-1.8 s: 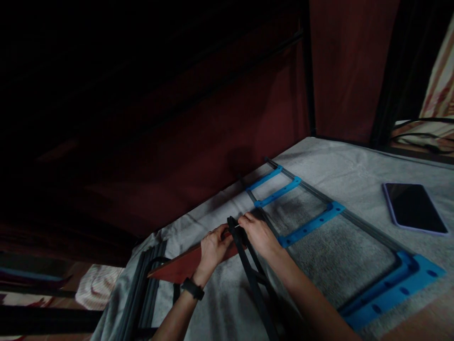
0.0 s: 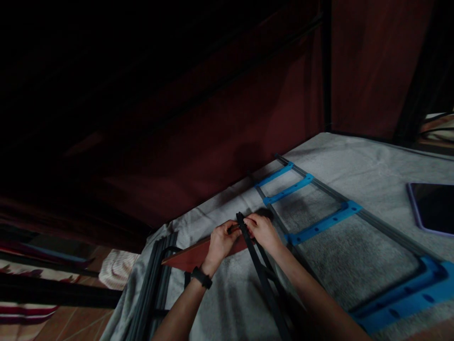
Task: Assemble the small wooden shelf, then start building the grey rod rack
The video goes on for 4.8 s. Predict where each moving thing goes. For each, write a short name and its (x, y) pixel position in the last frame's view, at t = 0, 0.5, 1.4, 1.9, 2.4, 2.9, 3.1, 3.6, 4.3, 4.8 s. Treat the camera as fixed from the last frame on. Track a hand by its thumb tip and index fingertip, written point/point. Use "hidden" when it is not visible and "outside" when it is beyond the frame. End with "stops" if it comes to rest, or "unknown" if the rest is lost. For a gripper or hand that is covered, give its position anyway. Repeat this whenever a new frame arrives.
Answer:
left hand: (240, 230)/(241, 227) (240, 232)/(239, 215) (243, 234)/(240, 217) (243, 235)/(240, 217) (243, 235)/(241, 218) (183, 245)/(179, 231) (153, 261)/(157, 259) (164, 270)/(167, 267) stops
right hand: (246, 220)/(244, 225) (245, 219)/(244, 225) (245, 225)/(245, 225) (247, 227)/(247, 226) (248, 226)/(249, 226) (241, 227)/(245, 230) (236, 233)/(240, 234) (238, 231)/(244, 230) (246, 221)/(248, 224) (246, 218)/(245, 222)

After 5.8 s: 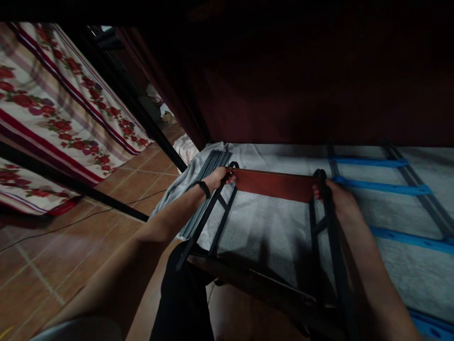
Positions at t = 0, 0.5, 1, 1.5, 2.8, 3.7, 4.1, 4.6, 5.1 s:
small wooden shelf with black metal frame: (273, 186) (274, 183) (263, 145) (220, 167) (210, 212) (222, 199) (221, 205) stops
left hand: (232, 170)/(235, 172) (232, 166)/(233, 167) (197, 119)/(196, 123) (156, 153)/(180, 155) (145, 190)/(168, 188) (153, 187)/(172, 177) unknown
right hand: (325, 180)/(320, 183) (337, 183)/(338, 183) outside/(417, 127) outside/(419, 170) unknown

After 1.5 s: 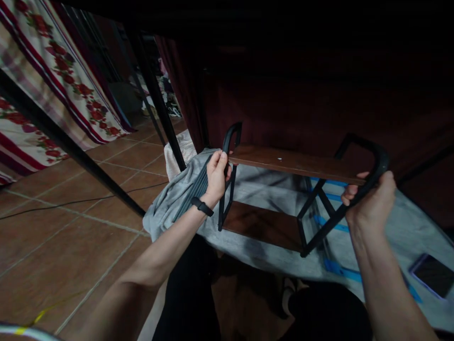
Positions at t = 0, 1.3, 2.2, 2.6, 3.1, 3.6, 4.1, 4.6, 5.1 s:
small wooden shelf with black metal frame: (287, 165) (292, 180) (289, 178) stops
left hand: (225, 151)/(231, 155) (220, 175)/(226, 177) (223, 174)/(225, 169) unknown
right hand: (388, 173)/(361, 177) (419, 211)/(375, 205) (400, 213)/(381, 204) (402, 219)/(385, 211) (402, 214)/(386, 215) (394, 211)/(381, 211) (395, 214)/(379, 218) (390, 209)/(378, 222) (388, 212)/(378, 218)

